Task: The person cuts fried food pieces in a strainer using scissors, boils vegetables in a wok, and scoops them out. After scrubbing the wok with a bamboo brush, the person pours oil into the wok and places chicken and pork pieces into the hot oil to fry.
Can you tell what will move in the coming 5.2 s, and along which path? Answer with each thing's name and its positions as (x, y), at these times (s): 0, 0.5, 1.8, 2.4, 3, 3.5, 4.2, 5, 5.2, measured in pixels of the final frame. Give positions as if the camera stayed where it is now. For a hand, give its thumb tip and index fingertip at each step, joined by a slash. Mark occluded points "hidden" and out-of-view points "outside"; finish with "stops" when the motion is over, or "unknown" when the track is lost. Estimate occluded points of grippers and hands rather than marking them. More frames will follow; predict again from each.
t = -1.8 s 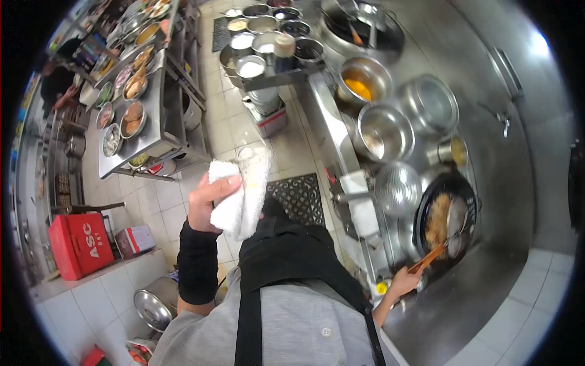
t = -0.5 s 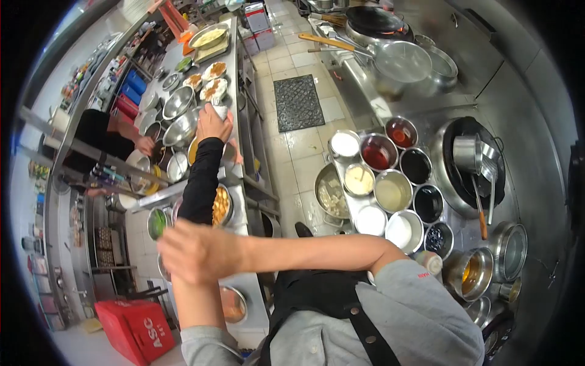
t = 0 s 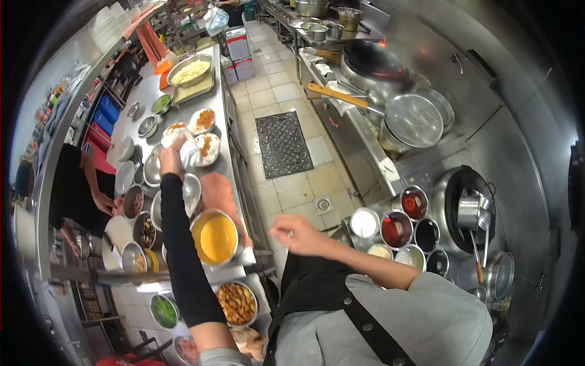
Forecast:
white folded cloth: (185, 148) (245, 105) (383, 121) (375, 54) (325, 10) (347, 20) (359, 27) (363, 30) (364, 30)
large mesh strainer with wooden handle: (411, 120) (411, 120) (458, 167) (455, 133) (395, 56) (369, 42) (371, 36) stops
steel oil pot: (393, 140) (393, 140) (402, 136) (395, 73) (339, 24) (352, 32) (358, 36) stops
left hand: (182, 136)/(184, 134) (246, 98)/(245, 99) (391, 121)/(388, 123) (377, 57)/(375, 57) (327, 11)/(327, 12) (350, 20)/(351, 20) (362, 24)/(362, 25) (369, 30)/(371, 31) (371, 31)/(372, 31)
right hand: (275, 235)/(275, 233) (321, 92)/(322, 94) (362, 98)/(362, 105) (367, 82)/(375, 91) (341, 43)/(342, 45) (332, 35)/(336, 40) stops

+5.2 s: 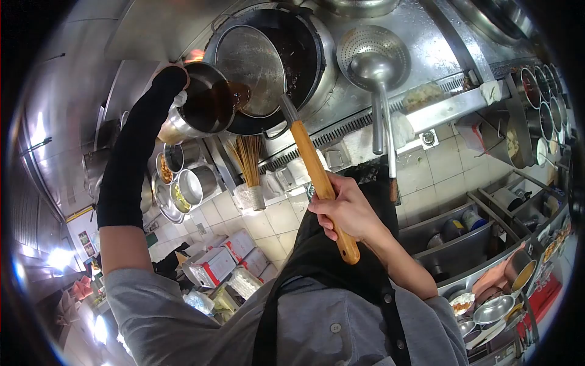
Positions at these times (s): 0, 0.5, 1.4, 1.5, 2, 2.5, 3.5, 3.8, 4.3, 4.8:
white folded cloth: (180, 99) (184, 96) (179, 101) (167, 110) (264, 53) (449, 77) (281, 132) (303, 188) (457, 290) (484, 301)
large mesh strainer with wooden handle: (250, 72) (251, 72) (260, 74) (273, 64) (480, 7) (509, 17) (481, 36) stops
steel oil pot: (198, 102) (201, 101) (201, 103) (199, 102) (342, 22) (458, 53) (454, 65) stops
left hand: (179, 82)/(177, 79) (187, 77)/(184, 75) (179, 83)/(175, 82) (169, 89)/(164, 88) (279, 46)/(280, 47) (450, 62)/(436, 66) (281, 145)/(277, 133) (316, 188)/(304, 173) (459, 295)/(473, 269) (488, 290)/(492, 279)
right hand: (310, 206)/(317, 199) (311, 209)/(318, 203) (333, 210)/(328, 192) (357, 214)/(346, 187) (514, 191)/(524, 156) (531, 170)/(531, 143) (463, 231)/(498, 218) (387, 280)/(393, 264) (439, 303)/(450, 293) (484, 314)/(486, 309)

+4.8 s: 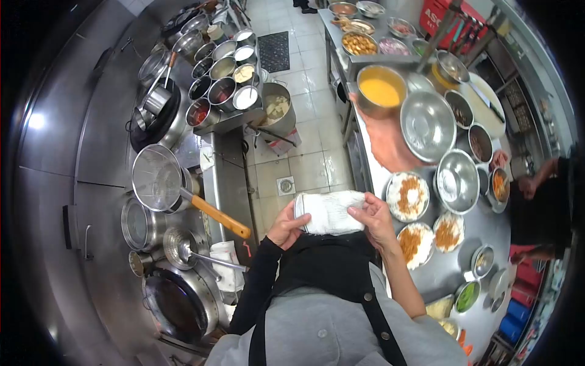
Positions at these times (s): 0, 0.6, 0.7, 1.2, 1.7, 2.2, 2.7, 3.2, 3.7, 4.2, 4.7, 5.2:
white folded cloth: (330, 212) (261, 141) (254, 129) (231, 73) (237, 32) (253, 31) (247, 57) (260, 65) (251, 37) (192, 105) (194, 239) (204, 281)
shiny steel bowl: (356, 28) (356, 28) (356, 28) (356, 28) (356, 28) (356, 28) (357, 28) (356, 27) (310, 3) (208, 71) (168, 222) (181, 267)
chicken piece with leg: hidden hidden hidden (355, 26) (355, 26) (355, 26) (355, 26) (355, 26) (321, 19) (244, 78) (195, 200) (190, 247)
chicken piece with wing: hidden hidden hidden (352, 26) (352, 26) (352, 26) (352, 26) (352, 26) (304, 10) (213, 89) (185, 225) (192, 266)
left hand: (309, 213)/(311, 199) (263, 132)/(271, 132) (257, 119)/(261, 120) (229, 67)/(234, 68) (236, 28)/(241, 33) (255, 27)/(261, 31) (245, 52)/(249, 54) (260, 59)/(264, 63) (253, 29)/(255, 34) (194, 96)/(193, 96) (191, 228)/(189, 231) (199, 277)/(198, 276)
right hand: (348, 210)/(348, 202) (270, 131)/(263, 124) (265, 113)/(258, 106) (271, 62)/(268, 62) (284, 48)/(285, 49) (310, 19)/(310, 21) (374, 32)/(373, 34) (371, 32)/(370, 34) outside/(322, 0) (203, 51)/(200, 58) (158, 178)/(145, 179) (138, 253)/(137, 254)

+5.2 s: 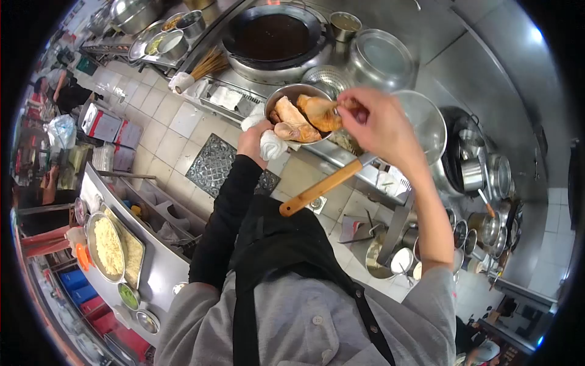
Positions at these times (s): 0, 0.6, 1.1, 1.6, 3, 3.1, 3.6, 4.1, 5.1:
white folded cloth: (266, 136) (211, 117) (166, 125) (206, 124) (206, 106) (197, 111) (183, 129) (180, 128) (168, 115)
shiny steel bowl: (300, 114) (234, 94) (185, 96) (234, 96) (230, 90) (219, 95) (204, 106) (203, 103) (195, 92)
chicken piece with leg: (320, 113) (319, 53) (322, 60) (302, 48) stops
chicken piece with wing: (293, 123) (237, 104) (193, 109) (239, 109) (259, 35) (261, 34) (271, 55) (266, 48) (266, 48)
left hand: (274, 133)/(276, 131) (216, 112)/(216, 109) (168, 117)/(169, 117) (210, 113)/(211, 111) (211, 96)/(212, 98) (201, 102)/(202, 103) (186, 120)/(187, 121) (184, 120)/(186, 120) (172, 109)/(174, 106)
right hand: (345, 112)/(347, 105) (293, 2)/(296, 5) (317, 36)/(322, 38) (263, 111)/(267, 99) (273, 16)/(272, 20) (273, 17)/(272, 20) (287, 49)/(289, 49) (288, 46)/(295, 43) (247, 135)/(250, 124)

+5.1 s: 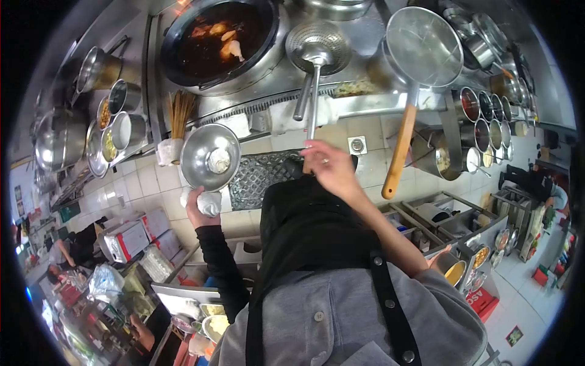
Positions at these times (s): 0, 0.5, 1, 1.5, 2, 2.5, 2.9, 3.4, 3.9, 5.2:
white folded cloth: (204, 201) (216, 243) (233, 236) (234, 211) (237, 213) (242, 229) (239, 231) (235, 231) (235, 232) (400, 144)
large mesh strainer with wooden handle: (423, 48) (423, 48) (423, 48) (423, 46) outside (196, 33) (215, 28) (183, 32) (193, 56) (418, 38)
shiny steel bowl: (210, 157) (212, 208) (233, 207) (240, 186) (240, 190) (238, 205) (235, 207) (230, 206) (231, 207) (451, 126)
left hand: (202, 192)/(200, 188) (209, 235)/(210, 233) (227, 228)/(227, 227) (228, 201)/(230, 201) (229, 206)/(232, 205) (233, 223)/(235, 221) (230, 226)/(232, 223) (226, 225)/(228, 222) (226, 225)/(227, 224) (409, 139)/(410, 117)
right hand: (312, 158)/(306, 145) (270, 146)/(275, 142) (272, 142)/(272, 143) (397, 145)/(391, 138) (345, 106)/(351, 93) (295, 84)/(301, 71) (298, 94)/(307, 84) (288, 108)/(292, 87) (300, 133)/(296, 105) (432, 168)/(426, 155)

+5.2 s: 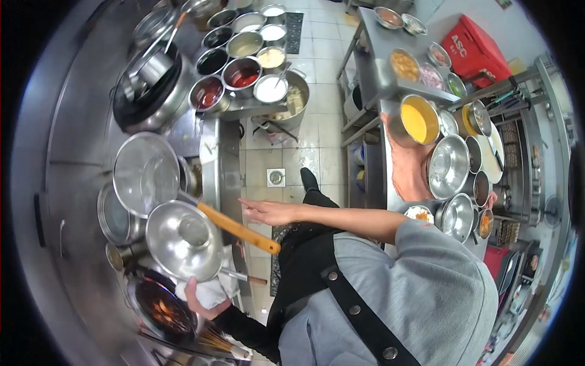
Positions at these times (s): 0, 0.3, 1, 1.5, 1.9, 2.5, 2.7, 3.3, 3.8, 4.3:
white folded cloth: (207, 293) (235, 190) (335, 44) (365, 35) (375, 25) (306, 5) (250, 41) (247, 288) (274, 332) (297, 354)
shiny steel bowl: (185, 242) (247, 133) (354, 32) (394, 40) (394, 40) (394, 40) (394, 40) hidden hidden hidden
round steel bowl: (388, 17) (388, 17) (388, 17) (388, 17) (390, 18) outside outside (200, 299) (243, 343) (270, 363)
large pork belly slab: (389, 19) (389, 19) (389, 19) (389, 19) (391, 27) outside (267, 13) (210, 295) (219, 341) (188, 341)
small pork belly slab: hidden hidden (390, 13) (390, 13) (387, 19) outside (245, 3) (197, 291) (244, 339) (272, 355)
left hand: (202, 286)/(188, 278) (229, 173)/(228, 171) (339, 36)/(336, 37) (372, 29)/(366, 31) (376, 20)/(370, 22) (311, 2)/(309, 2) (251, 32)/(247, 34) (235, 285)/(238, 287) (267, 334)/(267, 336) (290, 355)/(291, 356)
right hand: (246, 212)/(242, 200) (286, 146)/(286, 158) (353, 81)/(350, 81) (401, 34)/(398, 33) (397, 29)/(394, 28) outside (294, 12)/outside (226, 265)/(190, 280) (215, 331)/(207, 322) (185, 335)/(178, 323)

